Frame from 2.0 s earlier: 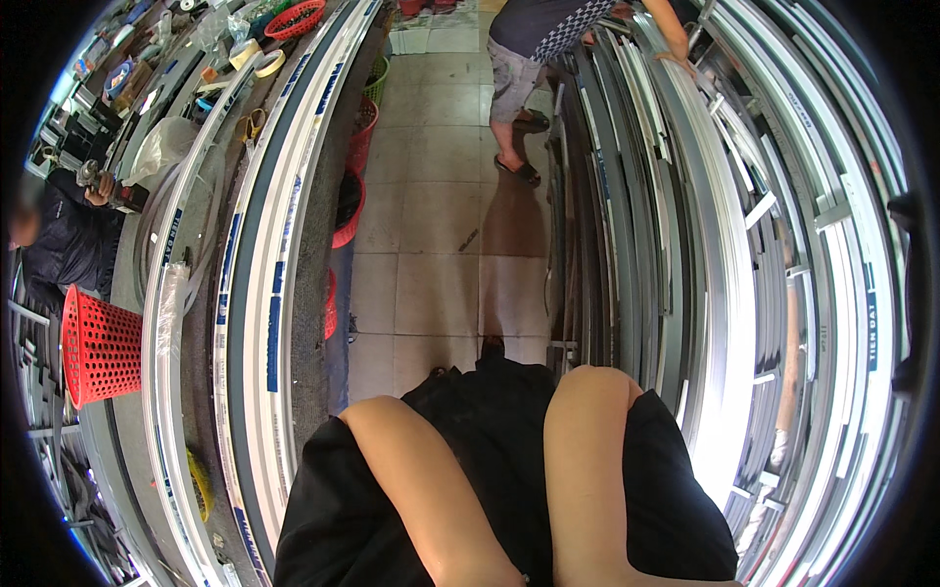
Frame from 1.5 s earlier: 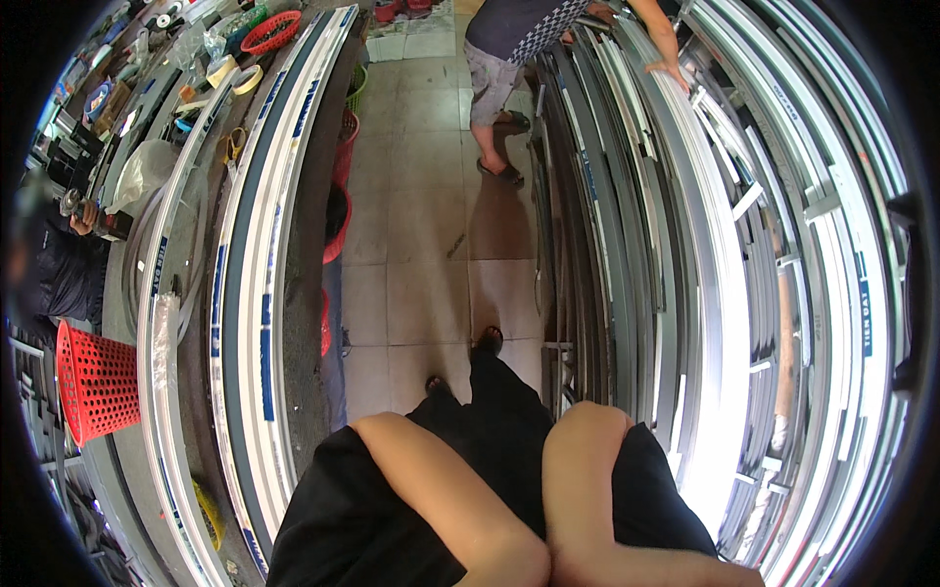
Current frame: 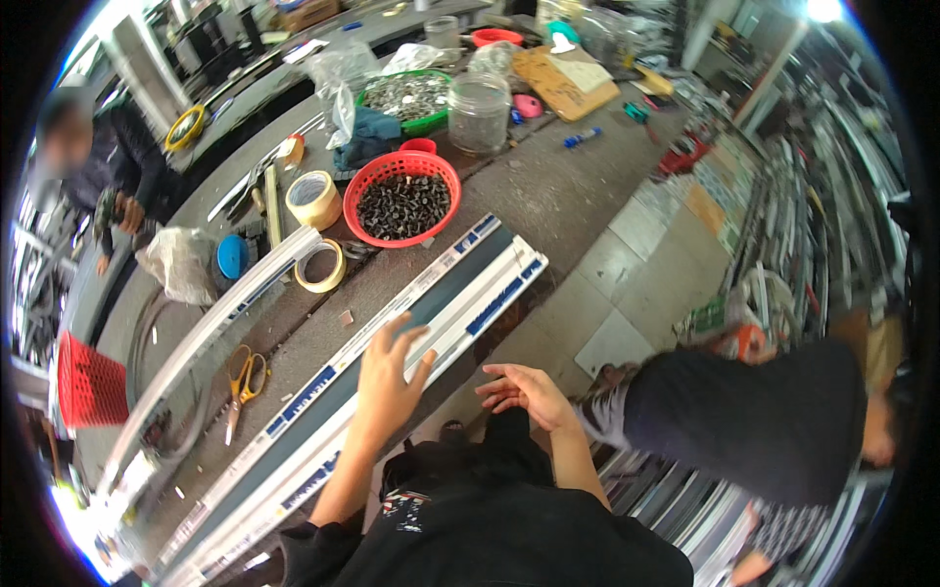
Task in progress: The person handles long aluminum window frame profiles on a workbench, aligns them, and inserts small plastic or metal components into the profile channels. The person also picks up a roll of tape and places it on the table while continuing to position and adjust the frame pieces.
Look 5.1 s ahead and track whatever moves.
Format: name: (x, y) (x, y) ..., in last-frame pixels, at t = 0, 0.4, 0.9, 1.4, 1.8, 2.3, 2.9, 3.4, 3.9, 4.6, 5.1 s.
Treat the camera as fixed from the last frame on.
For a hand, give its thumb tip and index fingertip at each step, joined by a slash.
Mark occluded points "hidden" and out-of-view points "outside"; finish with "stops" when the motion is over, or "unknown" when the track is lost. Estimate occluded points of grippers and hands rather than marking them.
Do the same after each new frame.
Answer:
left hand: (431, 355)/(423, 331) (453, 305)/(414, 279) (394, 365)/(368, 348) (265, 546)/(248, 553) (298, 507)/(289, 528) stops
right hand: (510, 364)/(485, 374) (514, 334)/(517, 359) (483, 422)/(497, 429) (386, 483)/(393, 495) (309, 317)/(323, 305) (351, 289)/(363, 275) (350, 288)/(353, 277) (348, 284)/(339, 271) (359, 284)/(347, 263) (344, 301)/(339, 283) (345, 304)/(343, 283)

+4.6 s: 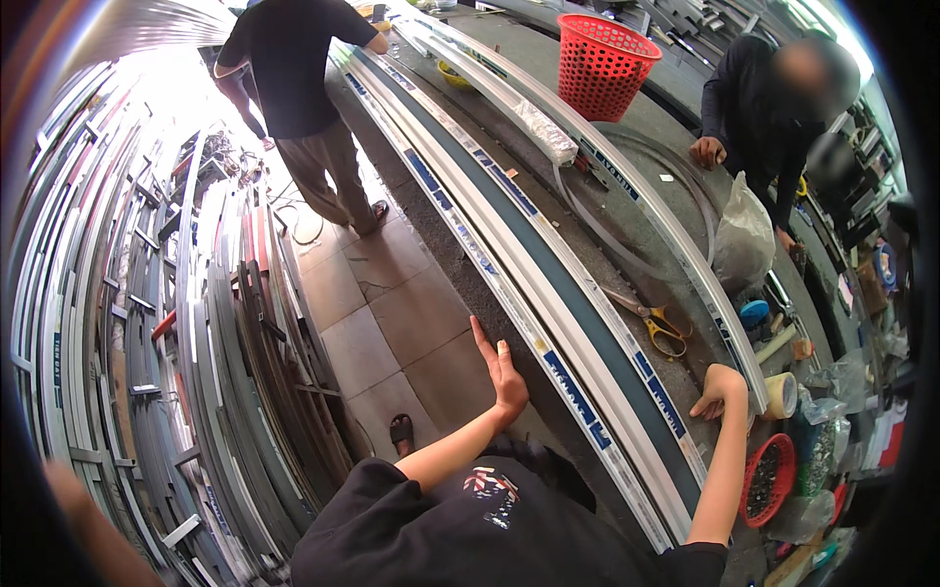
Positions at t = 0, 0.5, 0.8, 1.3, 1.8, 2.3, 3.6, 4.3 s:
left hand: (503, 344)/(474, 316) (456, 329)/(465, 321) (509, 362)/(507, 368) (484, 404)/(478, 404) (480, 419)/(473, 416) (480, 445)/(474, 438) stops

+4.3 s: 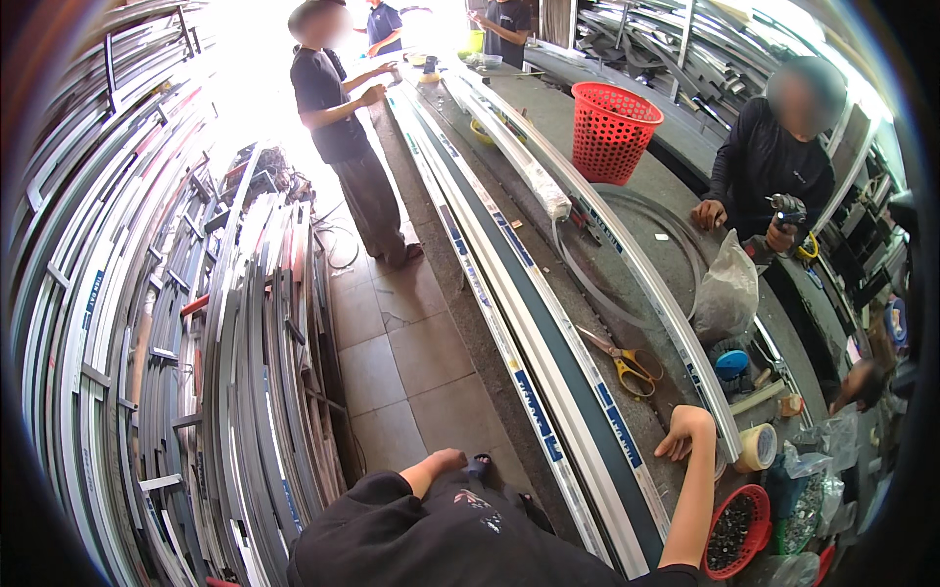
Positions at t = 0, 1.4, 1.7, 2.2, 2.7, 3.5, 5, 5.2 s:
bundle of white and grey aluminum profiles: (507, 279) (507, 279) (507, 279) (507, 279) (507, 279) (525, 482) (421, 490) (425, 491)
roll of clear stretch film: hidden (420, 191) (554, 318) outside outside stops
left hand: (468, 467)/(465, 465) (430, 203)/(414, 188) (563, 353)/(540, 293) outside/(673, 575) (644, 569)/(674, 542) outside outside outside
right hand: (659, 458)/(673, 455) (621, 518)/(638, 503) (610, 513)/(621, 496) outside outside outside outside outside

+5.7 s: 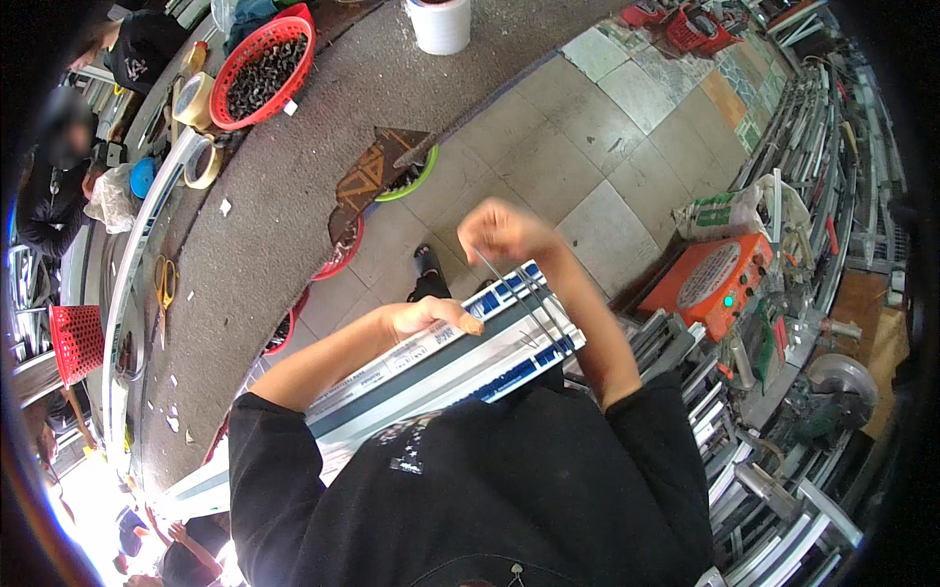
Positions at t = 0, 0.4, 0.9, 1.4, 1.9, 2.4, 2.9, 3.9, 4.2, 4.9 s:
bundle of white and grey aluminum profiles: (397, 389) (393, 385) (393, 382) (388, 369) (378, 357) (381, 342) (370, 343) (369, 343) (370, 344) (371, 352)
roll of clear stretch film: (439, 22) (439, 22) (439, 22) (439, 22) (459, 22) (534, 25) (525, 22) (536, 37) (527, 28) (526, 35)
thin black rubber strip: (535, 305) (542, 309) (535, 303) (517, 278) (506, 251) stops
left hand: (474, 325)/(501, 340) (475, 319)/(502, 337) (490, 294)/(502, 291) (476, 267)/(495, 293) (469, 241)/(489, 270) (457, 237)/(473, 268) (454, 236)/(467, 264) (453, 233)/(468, 264) stops
right hand: (460, 249)/(471, 270) (615, 380)/(620, 376) (502, 289)/(500, 301) (482, 67)/(486, 61) outside (556, 23)/(562, 5) (556, 12)/(559, 7) (576, 3)/(570, 3) (518, 13)/outside (497, 7)/(499, 8)

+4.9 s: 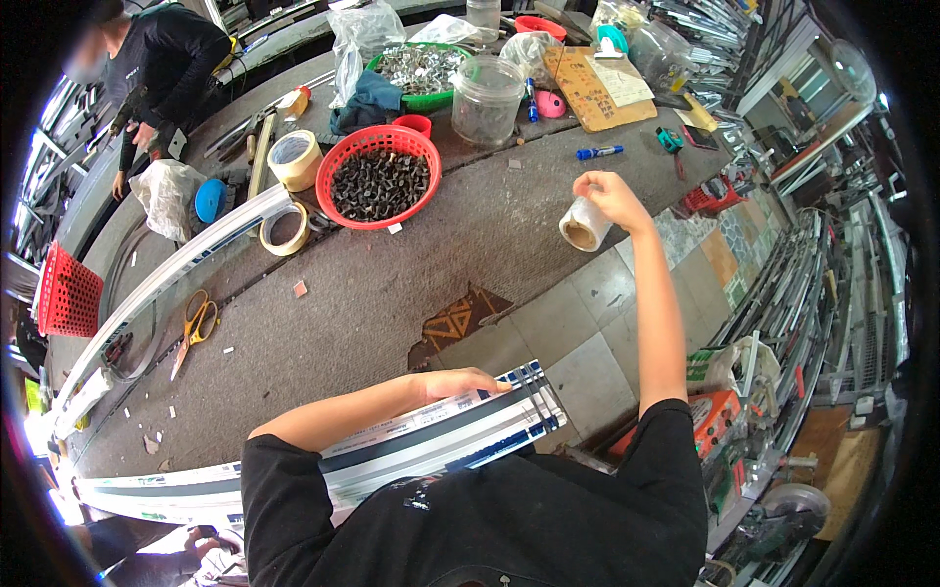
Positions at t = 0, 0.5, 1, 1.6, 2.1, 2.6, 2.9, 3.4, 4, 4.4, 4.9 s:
bundle of white and grey aluminum profiles: (385, 452) (385, 447) (402, 458) (422, 494) (429, 482) (412, 464) (383, 440) (351, 423) (370, 458) (340, 379) (326, 352)
roll of clear stretch film: (587, 222) (586, 209) (561, 394) (555, 458) (558, 449) (561, 439) (555, 460) (528, 404) (486, 316) (516, 394) (566, 281)
thin black rubber strip: (538, 399) (538, 396) hidden hidden (550, 448) (541, 414) (535, 391) (530, 362) (538, 402) (507, 309) (482, 288)
left hand: (510, 386)/(509, 411) (506, 384)/(512, 406) (493, 351)/(523, 377) (522, 418)/(531, 425) (507, 432)/(518, 447) (504, 411)/(516, 425) (474, 369)/(483, 395) (458, 405)/(459, 391) (471, 436)/(455, 424) (422, 337)/(403, 345) (404, 308)/(388, 326)
right hand: (575, 192)/(574, 191) (602, 223)/(606, 200) (587, 350)/(576, 367) (577, 442)/(569, 450) (542, 405)/(521, 427) (575, 395)/(571, 413) (553, 453)/(553, 445) (512, 381)/(502, 358) (519, 277)/(494, 293) (539, 401)/(527, 387) (559, 239)/(551, 258)

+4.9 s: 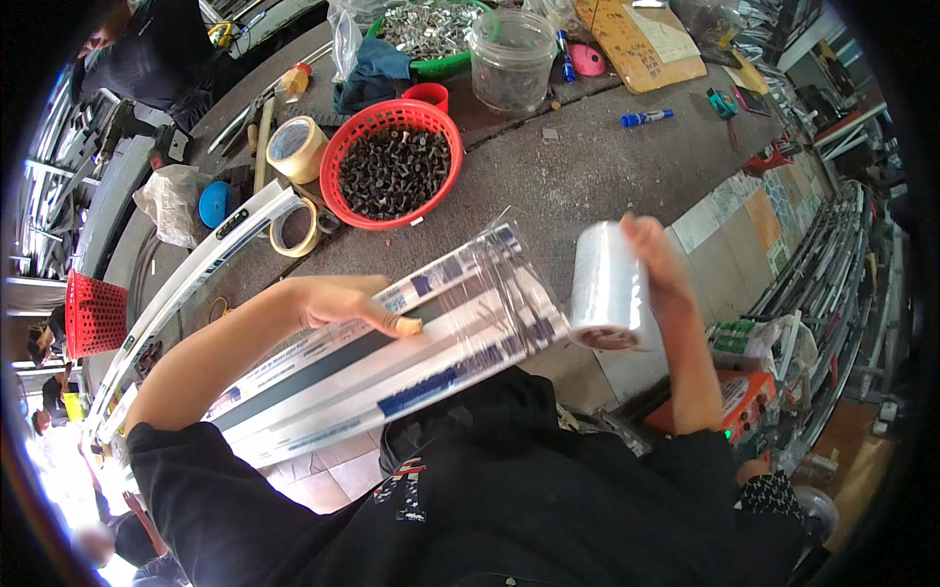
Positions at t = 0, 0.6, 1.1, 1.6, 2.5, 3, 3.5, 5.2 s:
bundle of white and grey aluminum profiles: (345, 374) (321, 373) (329, 422) (341, 421) (281, 342) stops
roll of clear stretch film: (609, 286) (486, 302) (553, 289) (511, 221) (608, 122) (572, 111) hidden hidden
left hand: (424, 332)/(412, 331) (436, 297)/(408, 299) (476, 338)/(445, 332) (477, 353)/(441, 331) (437, 262)/(400, 255) (255, 408)/(235, 420) (211, 434)/(221, 442) (171, 474)/(171, 453)
right hand: (604, 237)/(594, 258) (503, 323)/(455, 350) (589, 324)/(591, 243) (552, 221)/(538, 216) (613, 119)/(639, 107) (558, 103)/(576, 81) (516, 188)/(535, 204) (193, 443)/(158, 410)

